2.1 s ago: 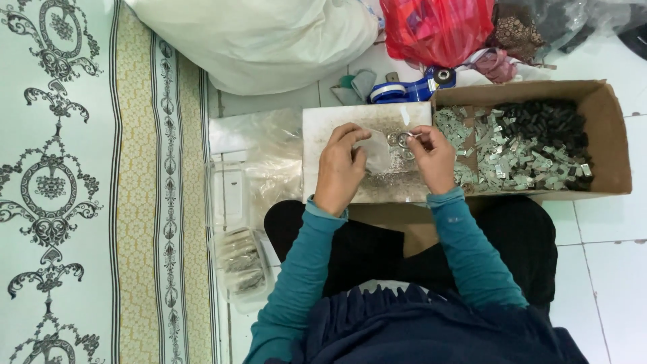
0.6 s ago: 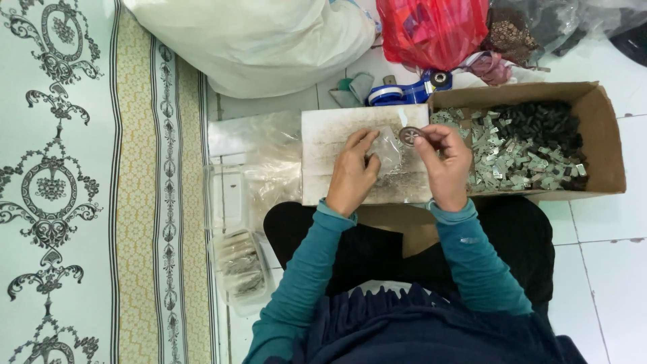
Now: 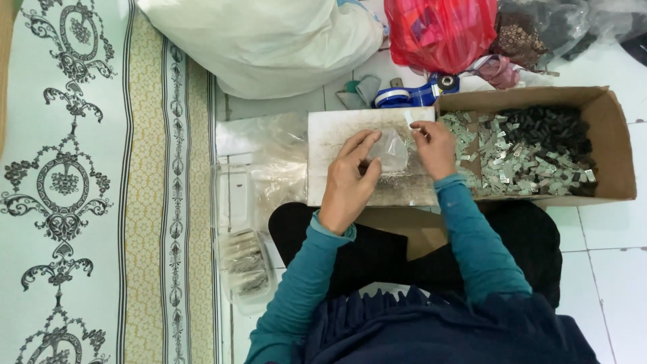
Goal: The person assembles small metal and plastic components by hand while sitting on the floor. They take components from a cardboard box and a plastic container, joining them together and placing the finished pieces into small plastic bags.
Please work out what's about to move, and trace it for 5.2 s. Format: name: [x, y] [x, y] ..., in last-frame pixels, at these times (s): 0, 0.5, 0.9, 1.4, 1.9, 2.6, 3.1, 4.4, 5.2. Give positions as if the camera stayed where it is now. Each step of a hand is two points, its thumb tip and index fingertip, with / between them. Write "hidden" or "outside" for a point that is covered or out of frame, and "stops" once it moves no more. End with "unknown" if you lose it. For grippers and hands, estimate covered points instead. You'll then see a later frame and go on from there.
small clear plastic bag: [389, 152] [389, 154] [388, 155] [378, 148] [372, 152] [374, 151] [389, 150] [386, 153] [382, 151]
left hand: [377, 160]/[378, 131] [376, 162]/[377, 134] [380, 158]/[378, 136] [368, 157]/[364, 128] [361, 158]/[358, 136] [363, 157]/[360, 136] [383, 155]/[380, 130] [376, 160]/[373, 138] [374, 162]/[369, 135]
right hand: [415, 131]/[413, 125] [408, 143]/[410, 137] [407, 141]/[406, 135] [398, 139]/[396, 131] [393, 158]/[389, 145] [403, 148]/[404, 147] [390, 140]/[385, 134] [418, 134]/[417, 131] [410, 148]/[412, 145]

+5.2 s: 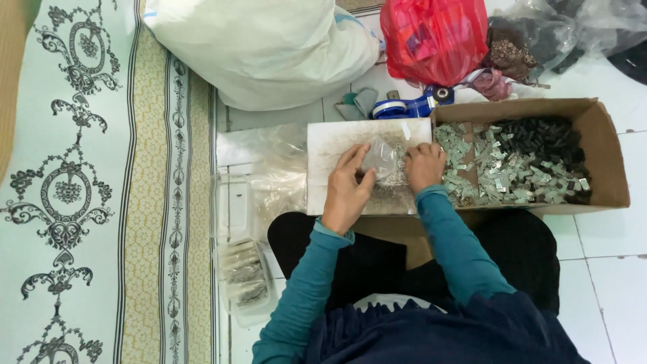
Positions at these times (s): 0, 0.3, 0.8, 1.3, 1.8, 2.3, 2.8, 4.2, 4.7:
small clear plastic bag: [380, 159] [378, 159] [376, 159] [372, 153] [373, 152] [365, 153] [360, 153] [383, 200] [385, 189]
left hand: [372, 169]/[367, 143] [369, 168]/[364, 145] [372, 163]/[366, 140] [364, 163]/[359, 139] [367, 164]/[363, 134] [360, 160]/[354, 135] [354, 153]/[351, 127] [387, 191]/[391, 170] [391, 183]/[393, 159]
right hand: [407, 157]/[409, 153] [407, 153]/[410, 152] [387, 147]/[384, 143] [394, 153]/[397, 148] [392, 150]/[395, 147] [366, 142]/[368, 134] [374, 161]/[371, 153] [401, 239]/[405, 234] [400, 232]/[401, 227]

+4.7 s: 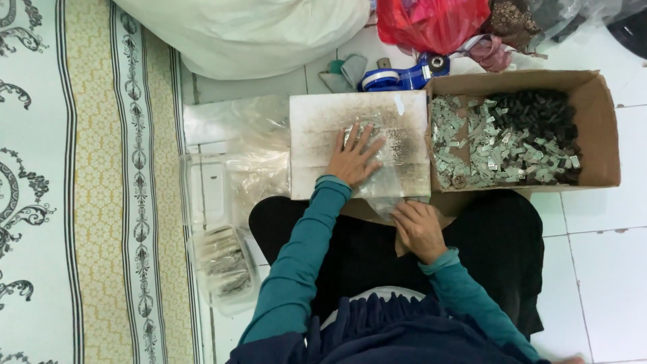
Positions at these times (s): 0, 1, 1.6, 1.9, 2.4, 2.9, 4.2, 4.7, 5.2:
small clear plastic bag: [376, 172] [392, 164] [394, 160] [395, 164] [391, 161] [388, 155] stops
left hand: [382, 165]/[384, 139] [393, 154]/[393, 128] [395, 184]/[399, 163] [394, 183]/[399, 162] [391, 202]/[408, 192] [388, 195]/[391, 185] [392, 190]/[392, 167] [389, 189]/[388, 175] [373, 167]/[370, 166]
right hand: [392, 218]/[393, 213] [437, 215]/[423, 199] [387, 210]/[393, 207] [401, 224]/[407, 226] [425, 203]/[407, 190] [416, 188]/[416, 183] [402, 155]/[401, 148] [400, 191]/[395, 178] [402, 162]/[405, 149]

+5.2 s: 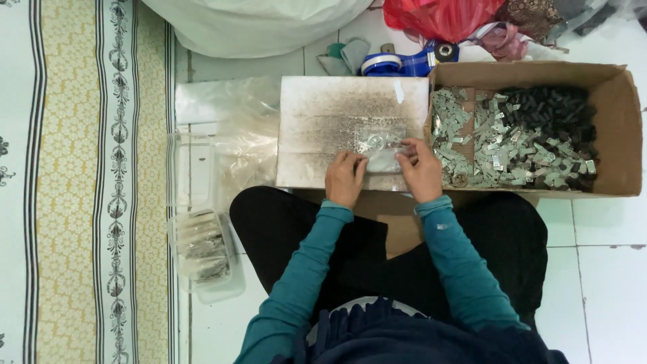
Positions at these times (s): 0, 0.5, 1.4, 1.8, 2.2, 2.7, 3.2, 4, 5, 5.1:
left hand: [366, 161]/[363, 159] [376, 166]/[380, 163] [369, 164]/[374, 157] [373, 169]/[374, 159] [372, 158]/[372, 155] [373, 146]/[376, 144] stops
right hand: [397, 156]/[401, 143] [397, 158]/[394, 152] [401, 159]/[399, 154] [397, 168]/[399, 157] [397, 155]/[399, 153] [398, 143]/[398, 141] [434, 52]/[434, 45] [420, 55]/[422, 52] [436, 62]/[444, 50] [442, 62]/[451, 51]

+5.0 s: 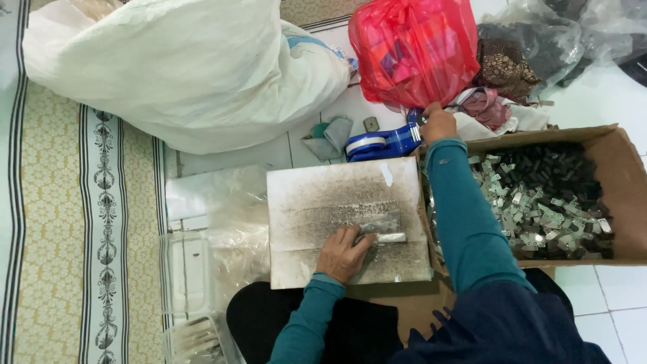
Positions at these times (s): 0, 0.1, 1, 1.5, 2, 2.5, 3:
small clear plastic bag: [381, 232] [381, 230] [381, 231] [388, 240] [374, 236] [259, 312] [183, 349]
strip of clear tape: [422, 120] [423, 119] [380, 223] hidden hidden hidden hidden
left hand: [366, 239]/[370, 237] [367, 240]/[370, 237] [372, 240]/[375, 237] [375, 247]/[374, 244] [365, 236]/[360, 233] [255, 319]/[251, 308] [167, 358]/[166, 350]
right hand: [421, 128]/[426, 116] [427, 129]/[434, 117] [393, 238]/[373, 213] [399, 233]/[386, 196] [381, 247]/[375, 231] [274, 310]/[272, 305] [199, 339]/[197, 330]

